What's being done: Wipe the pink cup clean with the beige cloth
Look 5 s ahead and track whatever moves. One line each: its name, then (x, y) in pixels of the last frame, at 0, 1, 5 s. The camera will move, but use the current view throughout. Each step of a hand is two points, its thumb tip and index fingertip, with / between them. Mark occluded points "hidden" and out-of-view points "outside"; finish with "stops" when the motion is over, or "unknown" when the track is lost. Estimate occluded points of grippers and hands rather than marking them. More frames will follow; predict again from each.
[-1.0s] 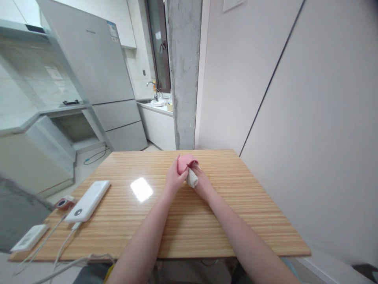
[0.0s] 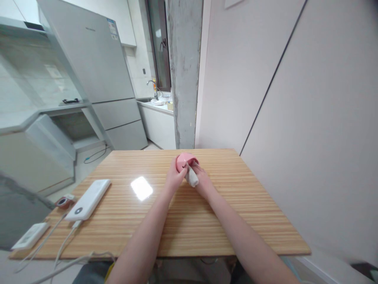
beige cloth: (193, 176) (203, 166) (189, 173)
left hand: (188, 165)/(181, 156) (177, 161)/(173, 158) (179, 161)/(180, 161)
right hand: (187, 176)/(184, 169) (195, 170)/(196, 161) (188, 180)/(184, 170)

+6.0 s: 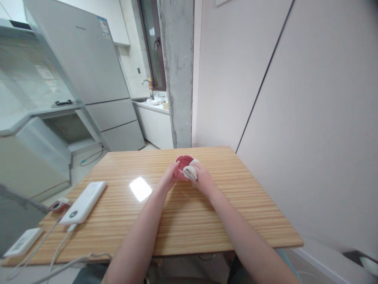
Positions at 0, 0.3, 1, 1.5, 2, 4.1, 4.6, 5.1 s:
pink cup: (182, 167) (181, 163) (180, 162) (181, 163) (180, 166) (189, 171) stops
beige cloth: (191, 171) (187, 172) (185, 171) (188, 172) (186, 173) (203, 164) stops
left hand: (180, 161)/(183, 163) (180, 163)/(176, 163) (181, 163)/(176, 162) (181, 162)/(177, 162) (181, 162)/(179, 162) (187, 164)/(187, 163) stops
right hand: (190, 176)/(186, 171) (187, 179)/(182, 169) (187, 179)/(182, 169) (189, 179)/(182, 172) (188, 179)/(182, 176) (198, 161)/(194, 161) stops

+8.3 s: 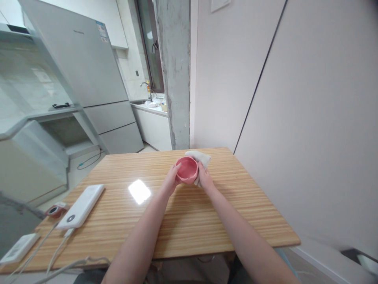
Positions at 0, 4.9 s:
pink cup: (187, 170) (197, 160)
beige cloth: (201, 163) (188, 191)
right hand: (199, 161)/(193, 160) (195, 170)/(198, 167)

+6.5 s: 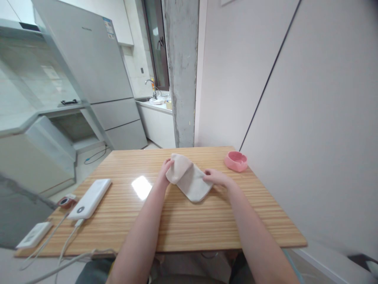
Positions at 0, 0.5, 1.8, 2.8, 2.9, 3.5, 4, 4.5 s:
pink cup: (236, 161) (236, 161) (236, 161) (236, 161) (236, 161) (236, 161) (235, 160) (214, 156)
beige cloth: (189, 178) (189, 174) (207, 179) (245, 187) stops
left hand: (173, 160)/(173, 162) (170, 170)/(166, 163) (192, 172)/(194, 167) (189, 173)/(192, 173) (189, 174)/(192, 174) (189, 175)/(192, 175) (192, 175)/(194, 177) (194, 174)/(193, 165)
right hand: (204, 179)/(204, 177) (209, 172)/(210, 160) (219, 177)/(219, 177) (191, 169)/(185, 162) (189, 170)/(182, 165) (188, 171)/(183, 168) (228, 159)/(232, 154) (211, 164)/(212, 162)

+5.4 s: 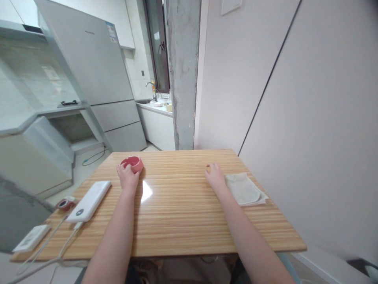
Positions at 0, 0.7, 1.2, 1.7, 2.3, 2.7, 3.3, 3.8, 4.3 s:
beige cloth: (245, 189) (216, 188) (179, 184) (128, 194) (124, 194) stops
left hand: (140, 170)/(135, 168) (160, 166)/(158, 162) (167, 179)/(168, 167) (116, 189)/(120, 189) (181, 180)/(182, 182) (194, 177)/(200, 172) (194, 179)/(200, 175) (194, 179)/(200, 175) (145, 162)/(136, 156)
right hand: (207, 171)/(206, 167) (202, 175)/(202, 171) (204, 165)/(204, 163) (198, 168)/(198, 168) (193, 169)/(195, 169) (192, 173)/(191, 169) (193, 175)/(190, 172) (193, 175)/(191, 171) (191, 172)/(191, 171)

